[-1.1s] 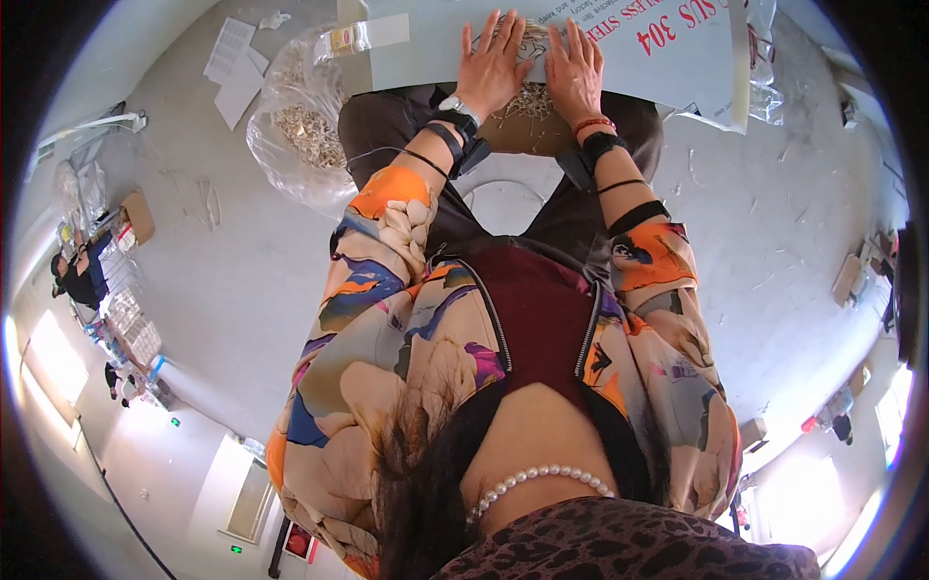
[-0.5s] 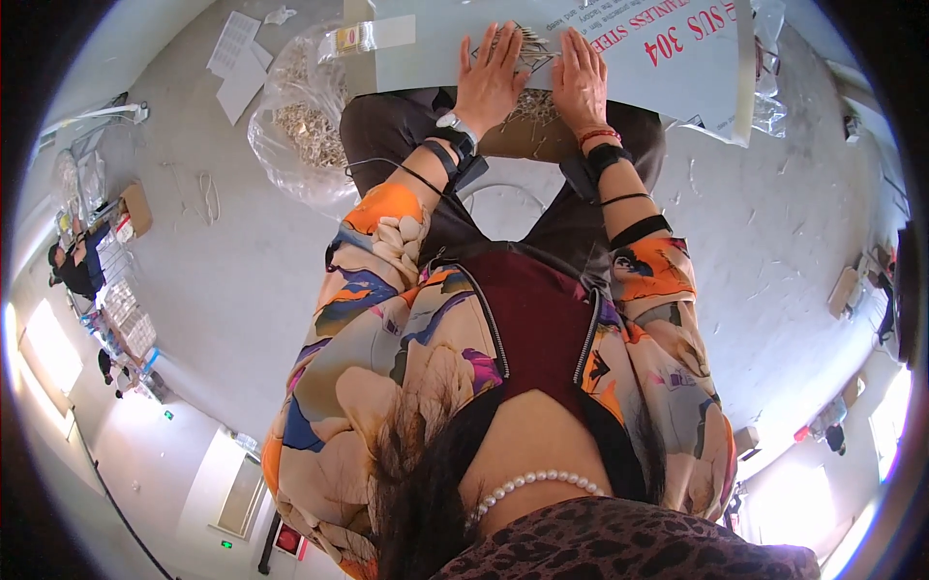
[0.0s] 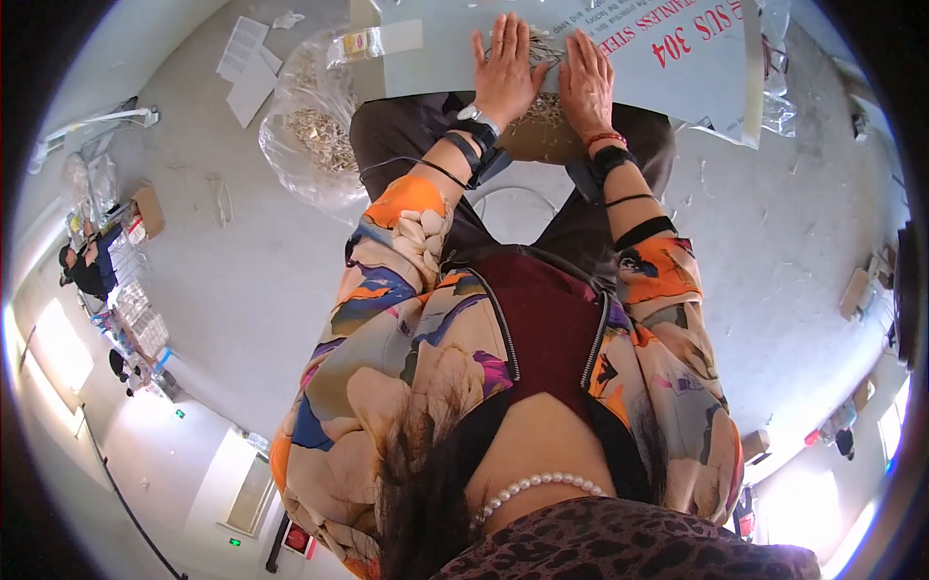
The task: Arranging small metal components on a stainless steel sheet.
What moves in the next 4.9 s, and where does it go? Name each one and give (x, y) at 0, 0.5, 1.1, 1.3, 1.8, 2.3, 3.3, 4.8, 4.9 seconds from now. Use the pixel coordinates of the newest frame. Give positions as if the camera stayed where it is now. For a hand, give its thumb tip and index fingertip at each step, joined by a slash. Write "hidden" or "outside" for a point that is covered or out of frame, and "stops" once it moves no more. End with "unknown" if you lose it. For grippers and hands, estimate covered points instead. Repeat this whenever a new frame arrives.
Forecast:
bunch of thin wooden cotton swabs: (543, 51) (544, 53) (537, 55) (537, 54) (539, 57) (532, 56) (523, 47) (511, 45) (513, 46)
left hand: (546, 65)/(523, 24) (551, 70)/(522, 25) (553, 72)/(511, 27) (550, 72)/(511, 26) (545, 79)/(518, 33) (542, 80)/(513, 26) (521, 62)/(516, 24) (510, 70)/(476, 28) (510, 69)/(480, 28)
right hand: (561, 62)/(569, 36) (563, 61)/(570, 36) (560, 63)/(567, 37) (560, 63)/(567, 38) (560, 63)/(562, 38) (550, 56)/(549, 30) (524, 74)/(546, 41) (518, 59)/(544, 23) (516, 61)/(541, 24)

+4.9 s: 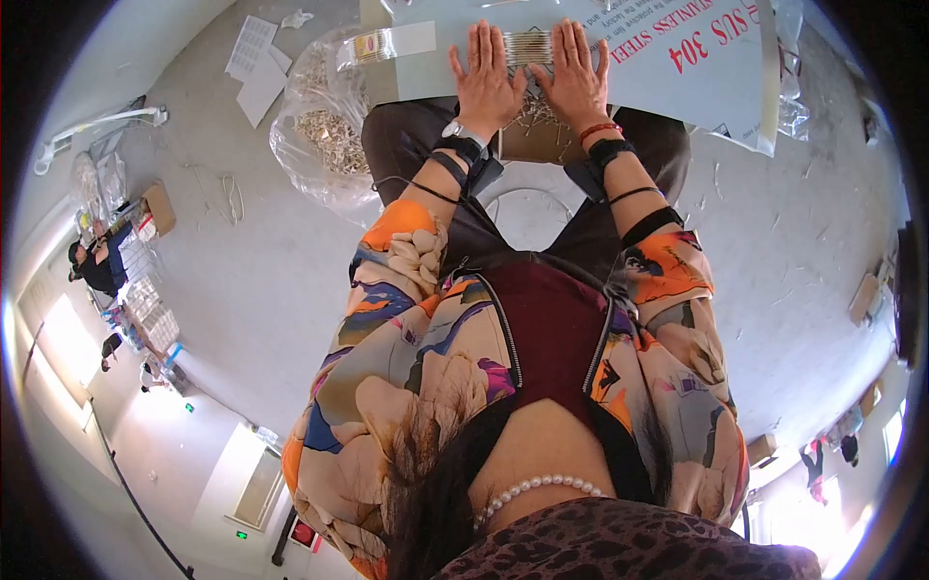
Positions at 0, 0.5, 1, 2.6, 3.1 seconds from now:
bunch of thin wooden cotton swabs: (527, 48) (526, 46) (529, 45) (429, 43) (414, 41)
right hand: (530, 63)/(555, 26) (531, 61)/(551, 25) (524, 59)/(538, 21) (434, 70)/(449, 29) (416, 69)/(431, 28)

